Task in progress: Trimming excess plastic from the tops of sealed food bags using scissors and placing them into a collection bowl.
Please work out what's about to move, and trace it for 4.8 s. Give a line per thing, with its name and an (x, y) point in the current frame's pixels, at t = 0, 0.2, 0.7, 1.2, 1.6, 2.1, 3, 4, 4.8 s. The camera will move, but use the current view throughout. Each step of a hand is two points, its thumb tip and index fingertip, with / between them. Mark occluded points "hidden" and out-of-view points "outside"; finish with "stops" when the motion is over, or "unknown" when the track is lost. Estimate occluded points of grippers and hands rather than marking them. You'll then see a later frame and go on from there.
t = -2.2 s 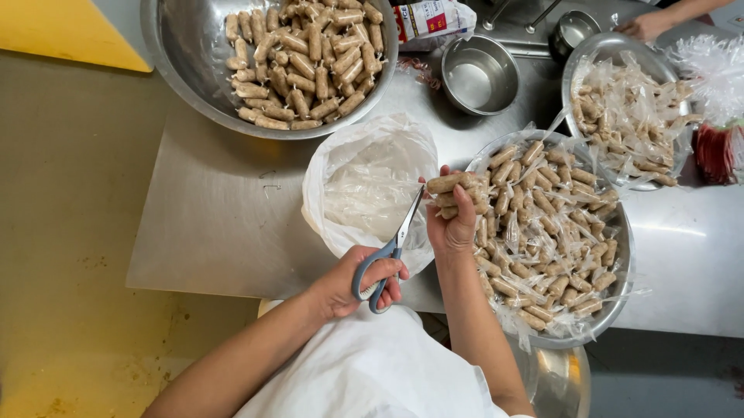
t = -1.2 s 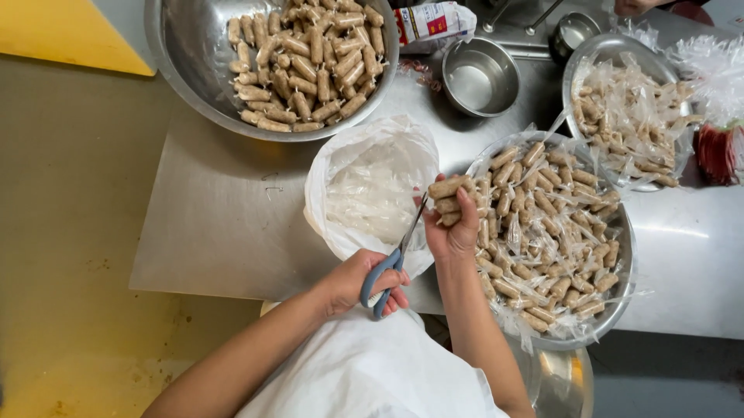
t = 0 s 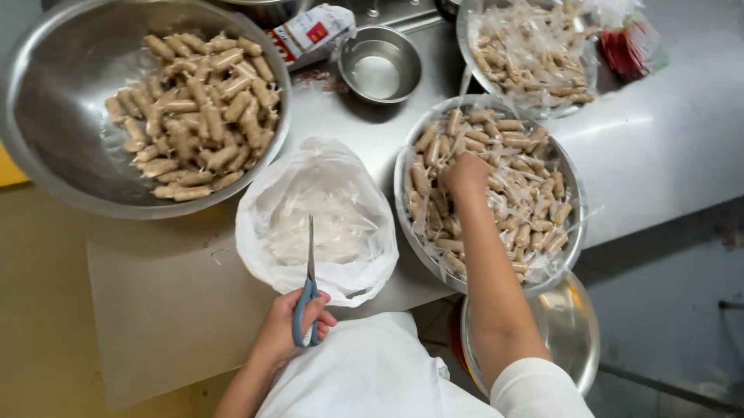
blue-handled scissors: (309, 286) (338, 278) (380, 277) (399, 283) (395, 278) (397, 257) (414, 248) (411, 245) (368, 271)
bunch of wrapped sausages: hidden hidden (429, 166) (492, 176) (479, 159) (569, 119) (543, 153) (540, 164) (411, 197)
left hand: (326, 297)/(330, 304) (353, 287)/(355, 299) (392, 291)/(392, 296) (411, 298)/(409, 303) (408, 291)/(408, 291) (412, 269)/(411, 272) (430, 261)/(423, 262) (426, 257)/(419, 256) (373, 298)/(360, 289)
right hand: (451, 177)/(455, 181) (446, 186)/(457, 173) (420, 169)/(440, 171) (495, 187)/(487, 182) (472, 175)/(480, 154) (562, 143)/(558, 116) (532, 170)/(537, 157) (534, 175)/(542, 157) (402, 224)/(402, 191)

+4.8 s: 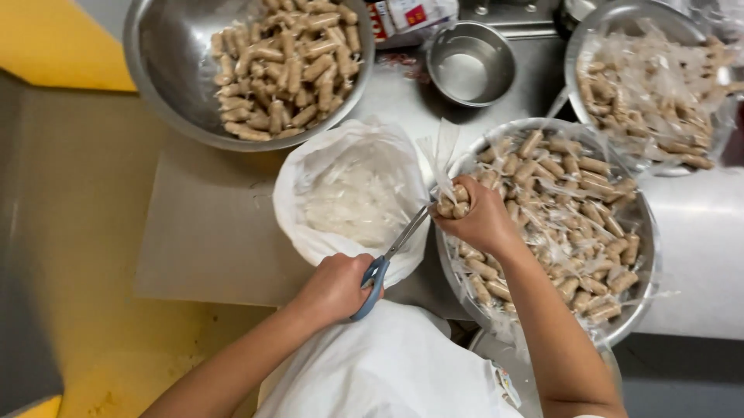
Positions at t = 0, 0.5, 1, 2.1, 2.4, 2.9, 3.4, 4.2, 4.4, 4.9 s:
blue-handled scissors: (382, 261) (344, 270) (338, 270) (339, 271) (367, 274) (370, 260) (361, 258) (354, 259) (348, 259) (341, 261)
bunch of wrapped sausages: (452, 202) (396, 211) (387, 217) (431, 171) (434, 172) (428, 187) (431, 184) (422, 197) (424, 197) hidden
left hand: (377, 289)/(369, 276) (348, 295)/(336, 288) (337, 296)/(336, 295) (345, 297)/(355, 297) (379, 297)/(381, 308) (382, 279)/(385, 289) (370, 278)/(368, 286) (365, 274)/(371, 286) (359, 271)/(363, 283) (351, 277)/(355, 288)
right hand: (433, 227)/(444, 193) (392, 233)/(389, 201) (385, 239)/(378, 205) (430, 153)/(425, 149) (443, 160)/(442, 146) (440, 173)/(436, 161) (437, 169)/(433, 160) (418, 181)/(424, 189) (421, 183)/(426, 190) (484, 174)/(493, 194)

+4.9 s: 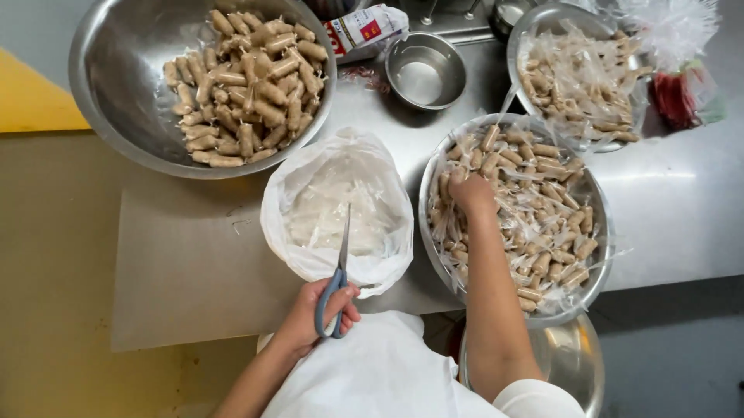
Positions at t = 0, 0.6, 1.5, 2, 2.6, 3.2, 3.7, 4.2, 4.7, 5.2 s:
blue-handled scissors: (339, 274) (359, 271) (374, 273) (377, 266) (361, 273) (327, 282) (325, 289) (329, 292) (324, 287) (375, 294)
bunch of wrapped sausages: hidden (488, 206) (566, 184) (543, 171) (484, 157) (395, 220) (383, 229) (382, 216) (374, 236) (422, 180)
left hand: (353, 287)/(357, 298) (373, 284)/(374, 296) (387, 287)/(389, 295) (391, 278)/(392, 287) (373, 292)/(375, 283) (331, 309)/(319, 311) (330, 313)/(313, 315) (333, 320)/(334, 320) (329, 309)/(329, 309) (388, 318)/(385, 325)
right hand: (454, 173)/(464, 190) (478, 216)/(483, 211) (543, 196)/(544, 198) (520, 176)/(534, 169) (465, 181)/(477, 162) (392, 249)/(383, 223) (393, 245)/(375, 225) (393, 229)/(386, 214) (390, 241)/(376, 231) (416, 173)/(413, 161)

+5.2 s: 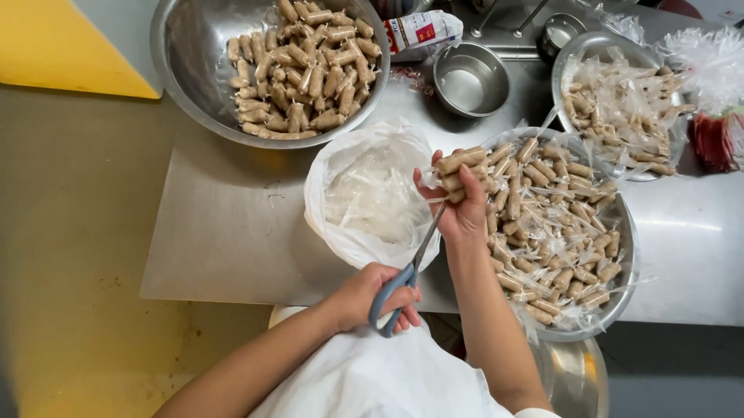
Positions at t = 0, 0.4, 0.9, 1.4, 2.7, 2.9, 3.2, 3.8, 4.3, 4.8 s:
blue-handled scissors: (409, 272) (405, 263) (401, 265) (400, 258) (352, 258) (368, 256) (392, 257) (419, 257) (430, 256) (423, 251)
bunch of wrapped sausages: (464, 173) (464, 183) (456, 189) (451, 194) hidden hidden hidden hidden hidden hidden
bunch of wrapped sausages: hidden hidden hidden hidden hidden (522, 199) (483, 214) (505, 239) (505, 223) (633, 231)
left hand: (420, 296)/(415, 303) (414, 288)/(412, 293) (410, 288)/(408, 293) (411, 277)/(411, 288) (360, 272)/(364, 283) (376, 273)/(377, 283) (399, 274)/(399, 284) (426, 273)/(426, 284) (438, 271)/(438, 280) (433, 266)/(432, 275)
right hand: (460, 165)/(457, 154) (463, 175)/(461, 165) (447, 180)/(450, 166) (440, 189)/(441, 173) (502, 204)/(511, 208) (523, 198)/(519, 205) (478, 215)/(490, 215) (509, 259)/(510, 234) (488, 225)/(505, 220) (605, 240)/(612, 237)

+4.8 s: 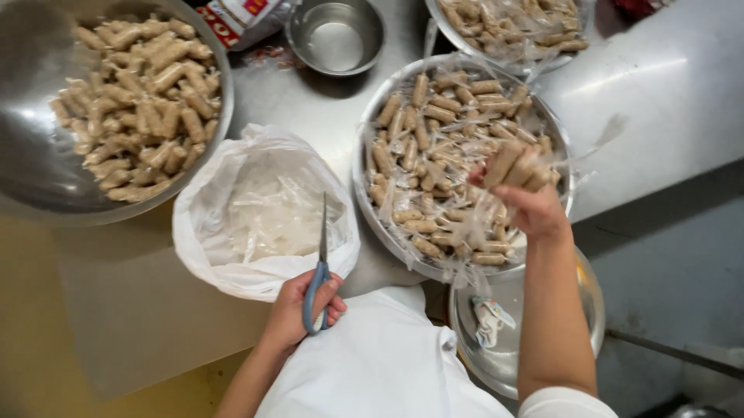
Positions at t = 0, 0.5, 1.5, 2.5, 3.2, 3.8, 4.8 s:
blue-handled scissors: (322, 267) (300, 277) (265, 294) (274, 300) (239, 296) (261, 299) (230, 260)
bunch of wrapped sausages: (518, 168) (418, 221) (315, 220) (307, 202) (298, 207) (306, 211) (328, 155)
left hand: (336, 280)/(342, 287) (315, 291)/(318, 293) (271, 324)/(256, 323) (280, 330)/(286, 321) (251, 320)/(258, 311) (270, 320)/(275, 320) (247, 265)/(258, 269)
right hand: (495, 188)/(500, 183) (422, 244)/(419, 215) (319, 244)/(308, 212) (319, 217)/(312, 196) (303, 222)/(297, 196) (318, 207)/(307, 199) (316, 152)/(316, 137)

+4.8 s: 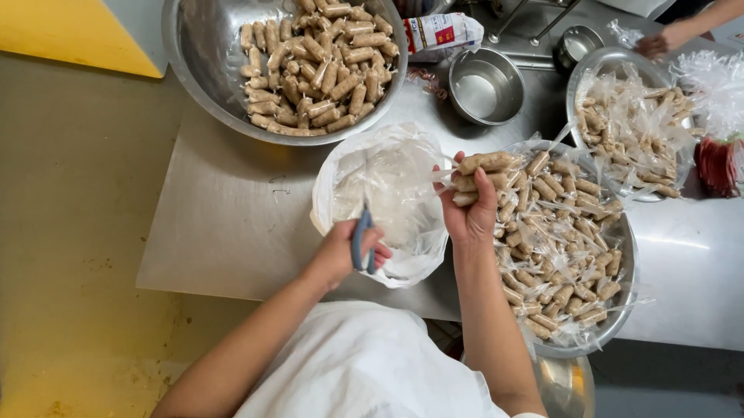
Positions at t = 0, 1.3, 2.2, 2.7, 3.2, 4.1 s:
blue-handled scissors: (365, 221) (399, 265) (397, 256) (372, 252) (373, 249) (408, 257)
bunch of wrapped sausages: (480, 176) (464, 188) (455, 198) (423, 86) hidden hidden
bunch of wrapped sausages: hidden hidden hidden hidden (487, 198) (527, 283)
left hand: (381, 231)/(379, 239) (408, 291)/(404, 295) (408, 276)/(409, 284) (383, 268)/(385, 280) (381, 266)/(383, 276) (418, 274)/(416, 280)
right hand: (475, 169)/(475, 158) (461, 177)/(459, 173) (449, 190)/(453, 187) (445, 103)/(470, 85) (476, 210)/(478, 210) (536, 298)/(520, 276)

